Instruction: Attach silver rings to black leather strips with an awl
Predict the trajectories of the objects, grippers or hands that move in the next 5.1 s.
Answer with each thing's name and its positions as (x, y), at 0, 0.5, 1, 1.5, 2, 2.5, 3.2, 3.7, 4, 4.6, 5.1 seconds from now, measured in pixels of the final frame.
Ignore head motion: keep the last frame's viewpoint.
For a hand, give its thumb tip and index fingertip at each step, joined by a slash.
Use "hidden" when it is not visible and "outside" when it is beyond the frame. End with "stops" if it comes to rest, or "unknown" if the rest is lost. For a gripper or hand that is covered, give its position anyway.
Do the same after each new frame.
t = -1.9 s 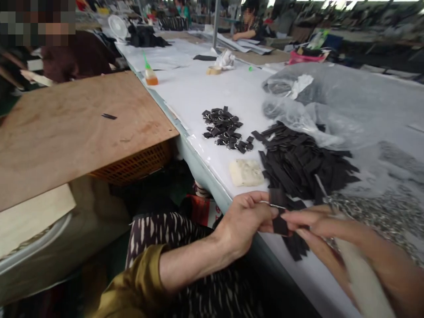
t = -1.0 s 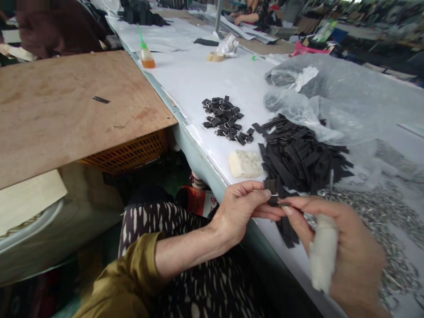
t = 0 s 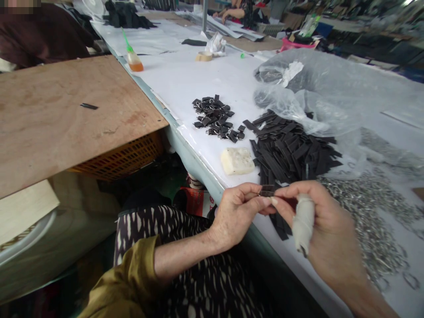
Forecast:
awl with white wrapped handle: (303, 221) (302, 217) (308, 213) (307, 214) (304, 214) (299, 215) (351, 210) (347, 159) (302, 147) (302, 151) (280, 156)
black leather strip with silver ring: (268, 192) (267, 191) (269, 192) (267, 193) (266, 192) (265, 192) (258, 191) (253, 191) (244, 185) (240, 182) (238, 180)
left hand: (277, 198)/(274, 198) (275, 197)/(272, 199) (276, 201)/(275, 196) (284, 200)/(284, 202) (282, 199)/(277, 203) (274, 197)/(274, 200) (266, 195)/(265, 200) (264, 192)/(263, 196) (254, 184)/(251, 192) (247, 182)/(247, 190) (244, 179)/(245, 186)
right hand: (277, 200)/(283, 196) (276, 199)/(282, 193) (277, 196)/(286, 196) (278, 198)/(286, 198) (274, 198)/(282, 198) (272, 197)/(280, 198) (303, 189)/(300, 188) (286, 146)/(286, 155) (259, 147)/(265, 159) (265, 149)/(268, 159) (251, 154)/(253, 162)

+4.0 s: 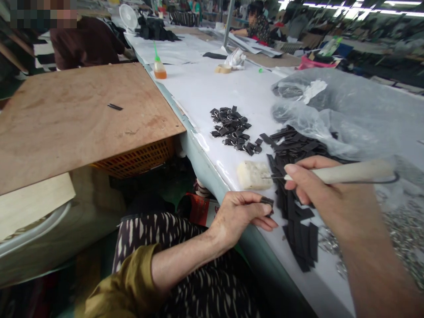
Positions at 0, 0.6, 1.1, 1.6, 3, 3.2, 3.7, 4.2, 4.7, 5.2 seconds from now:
awl with white wrapped handle: (341, 173) (336, 176) (309, 178) (301, 177) hidden (325, 178) (338, 179) (294, 201) (291, 200) (308, 201)
black leather strip with silver ring: (267, 204) (261, 200) (259, 197) (254, 194) (257, 194) (259, 196) (257, 195) (251, 190) (256, 190) (260, 199)
left hand: (280, 205)/(274, 212) (271, 201)/(268, 209) (267, 197)/(266, 204) (259, 195)/(259, 202) (268, 199)/(261, 206) (269, 202)/(264, 209) (264, 200)/(257, 202) (258, 188)/(254, 196) (263, 190)/(261, 195) (266, 197)/(261, 202)
right hand: (288, 166)/(293, 179) (291, 168)/(294, 179) (275, 171)/(276, 179) (269, 171)/(273, 180) unknown

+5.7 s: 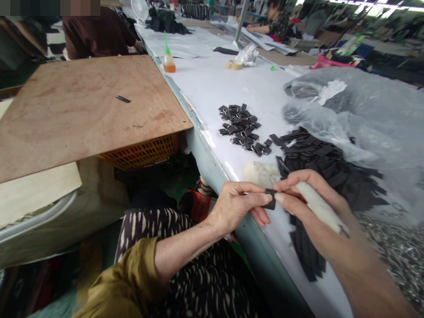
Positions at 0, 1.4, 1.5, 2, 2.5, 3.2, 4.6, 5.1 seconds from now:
awl with white wrapped handle: (319, 206) (328, 216) (332, 216) (329, 213) (304, 213) (320, 211) (303, 214) (275, 223)
black leather strip with silver ring: (270, 199) (273, 201) (273, 202) (272, 206) (266, 188) (271, 193) stops
left hand: (274, 196)/(272, 202) (282, 199)/(270, 200) (279, 200)/(270, 200) (272, 198)/(267, 203) (265, 185)/(261, 189) (273, 192)/(273, 191) (268, 187)/(268, 189) (265, 188)/(267, 193)
right hand: (277, 194)/(285, 188) (280, 200)/(289, 194) (280, 200)/(287, 193) (279, 202)/(288, 194) (273, 194)/(282, 191) (278, 193)/(287, 196) (274, 196)/(282, 191) (274, 204)/(269, 204)

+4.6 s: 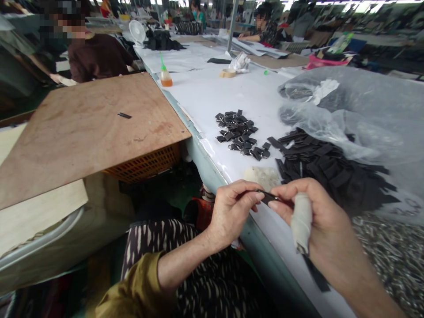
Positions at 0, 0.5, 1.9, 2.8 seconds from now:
awl with white wrapped handle: (302, 219) (274, 231) (303, 219) (314, 212)
left hand: (265, 194)/(266, 196) (263, 194)/(265, 199) (273, 198)/(270, 196) (275, 199)/(268, 195)
right hand: (272, 202)/(280, 196) (272, 211)/(267, 211) (278, 198)/(285, 194) (278, 194)/(289, 195)

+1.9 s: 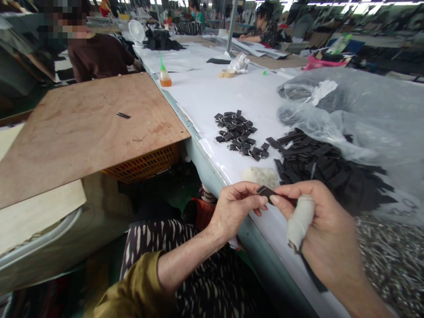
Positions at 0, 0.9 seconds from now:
awl with white wrapped handle: (301, 219) (312, 213)

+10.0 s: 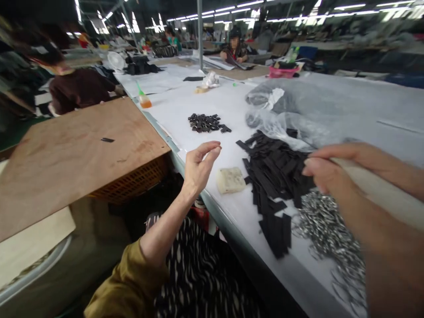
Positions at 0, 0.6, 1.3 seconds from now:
awl with white wrapped handle: hidden (322, 268) (296, 251)
left hand: (220, 146)/(223, 145) (269, 210)/(274, 212) (278, 234)/(282, 239)

